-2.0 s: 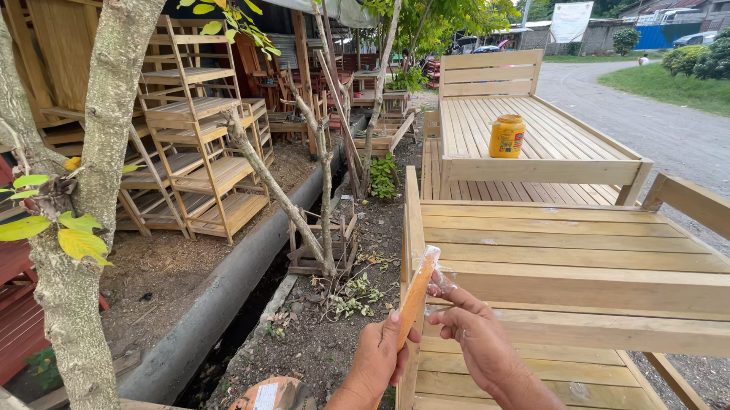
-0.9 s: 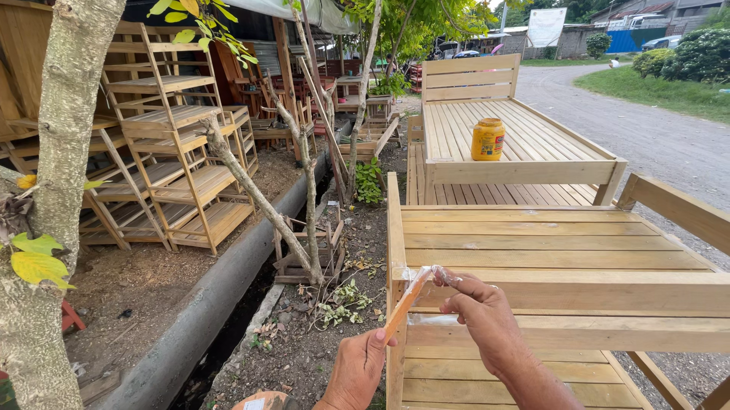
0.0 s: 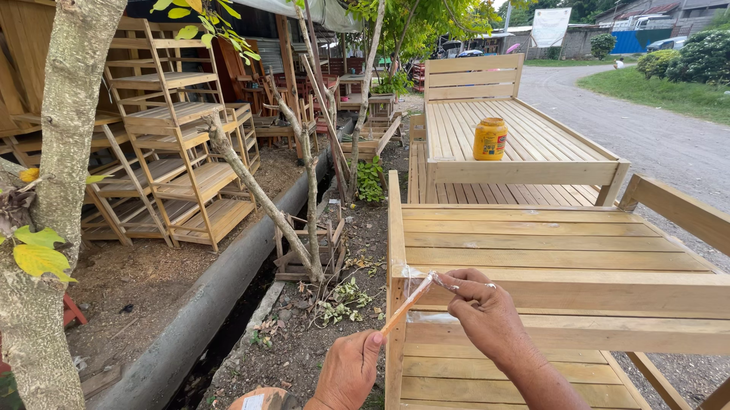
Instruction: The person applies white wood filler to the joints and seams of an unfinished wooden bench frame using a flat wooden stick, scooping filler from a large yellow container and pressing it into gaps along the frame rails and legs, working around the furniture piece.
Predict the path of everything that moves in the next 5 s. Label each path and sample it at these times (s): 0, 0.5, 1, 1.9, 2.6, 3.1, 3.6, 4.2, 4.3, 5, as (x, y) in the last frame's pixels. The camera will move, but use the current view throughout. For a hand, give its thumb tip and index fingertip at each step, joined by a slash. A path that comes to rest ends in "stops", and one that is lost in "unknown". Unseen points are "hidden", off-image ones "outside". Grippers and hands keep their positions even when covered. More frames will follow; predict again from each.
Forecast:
flat orange wooden stick: (400, 312) (394, 308) (406, 283) (405, 278) (412, 271) stops
left hand: (379, 328)/(374, 351) (376, 325)/(376, 338) (391, 300)/(397, 318) (389, 295)/(396, 313) (397, 289)/(401, 311) (391, 294)/(394, 313) (393, 294)/(397, 312) stops
right hand: (453, 303)/(434, 277) (452, 321)/(431, 302) (441, 363)/(414, 322) (443, 361)/(412, 329) (438, 365)/(412, 325) (435, 364)/(413, 319) (436, 363)/(413, 320) (439, 365)/(411, 328) (440, 367)/(416, 323) (442, 367)/(420, 323)

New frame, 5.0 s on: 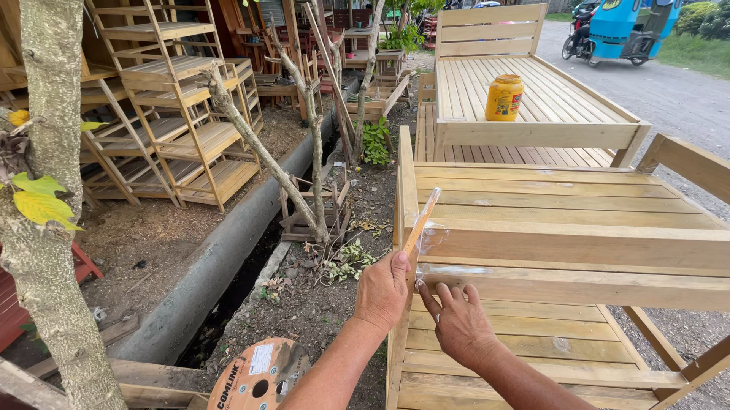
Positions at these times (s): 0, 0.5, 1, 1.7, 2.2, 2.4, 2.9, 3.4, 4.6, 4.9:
right hand: (444, 323)/(423, 281) (437, 323)/(417, 293) (427, 302)/(416, 292) (416, 290)/(412, 289) (418, 295)/(412, 295) (425, 306)/(415, 303) (441, 324)/(432, 281) (442, 314)/(419, 280) (435, 325)/(422, 289) (438, 327)/(413, 302)

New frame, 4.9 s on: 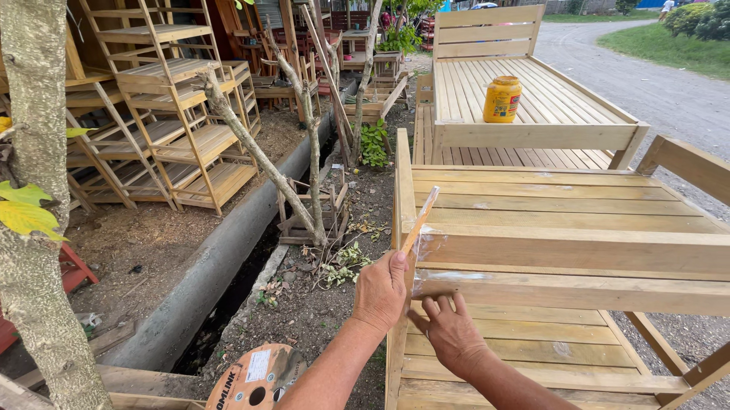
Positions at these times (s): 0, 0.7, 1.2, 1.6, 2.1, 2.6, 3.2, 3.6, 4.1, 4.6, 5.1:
right hand: (436, 332)/(411, 307) (427, 313)/(422, 271) (433, 313)/(418, 276) (433, 311)/(416, 280) (438, 325)/(421, 288) (439, 331)/(420, 300) (427, 324)/(417, 300) (434, 333)/(421, 299) (428, 323)/(414, 307) (421, 314)/(410, 304) (396, 321)/(393, 306)

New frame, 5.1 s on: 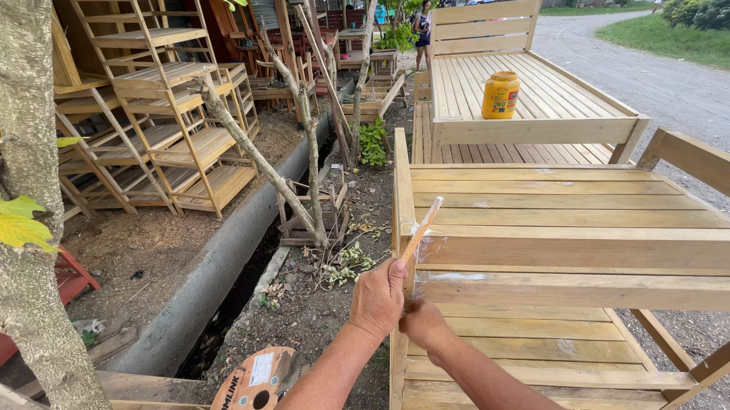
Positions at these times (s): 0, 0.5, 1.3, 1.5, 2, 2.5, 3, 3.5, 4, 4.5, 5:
right hand: (398, 322)/(396, 307) (414, 322)/(407, 309) (444, 326)/(412, 294) (449, 326)/(415, 299) (446, 332)/(414, 301) (434, 303)/(429, 266) (434, 312)/(414, 286) (449, 307)/(411, 281) (449, 311)/(411, 288) (449, 318)/(414, 307) (447, 324)/(416, 296)

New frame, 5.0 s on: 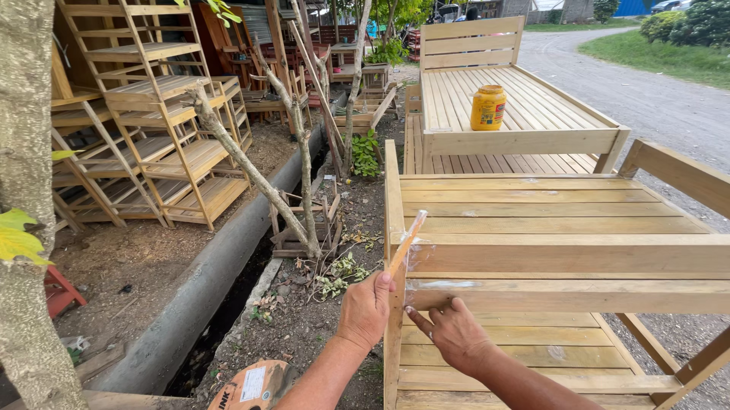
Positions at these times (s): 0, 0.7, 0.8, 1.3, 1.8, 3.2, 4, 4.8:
flat orange wooden stick: (401, 252) (388, 241) (390, 244) (395, 243) (397, 239) (692, 281) outside outside
left hand: (386, 271)/(391, 290) (375, 261)/(384, 279) (378, 261)/(387, 278) (383, 260)/(392, 280) (385, 255)/(396, 275) (699, 275)/(699, 306) outside (701, 162)/(712, 172)
right hand: (439, 332)/(409, 305) (431, 284)/(407, 246) (433, 282)/(407, 248) (439, 283)/(411, 262) (440, 273)/(437, 250) outside outside outside/(717, 112)

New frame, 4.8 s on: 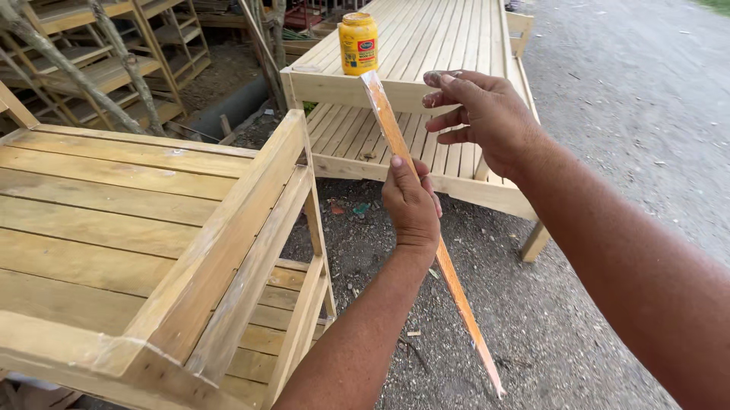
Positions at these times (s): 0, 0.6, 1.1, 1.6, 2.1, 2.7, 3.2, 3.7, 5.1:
flat orange wooden stick: (433, 233) (409, 132) (341, 109) (276, 102) (263, 49) outside outside outside outside
left hand: (394, 156)/(427, 171) (392, 78)/(408, 86) (335, 68)/(324, 56) (315, 48)/(314, 45) (333, 31)/(333, 37) (344, 23)/(338, 24) (347, 19)/(347, 19) (375, 46)/(376, 48) (358, 43)/(355, 42)
right hand: (448, 77)/(427, 83) (404, 14)/(400, 11) outside outside (346, 28)/(337, 30) (359, 40)/(354, 37) (374, 28)/(369, 26) (395, 18)/(389, 17) (388, 27)/(383, 27)

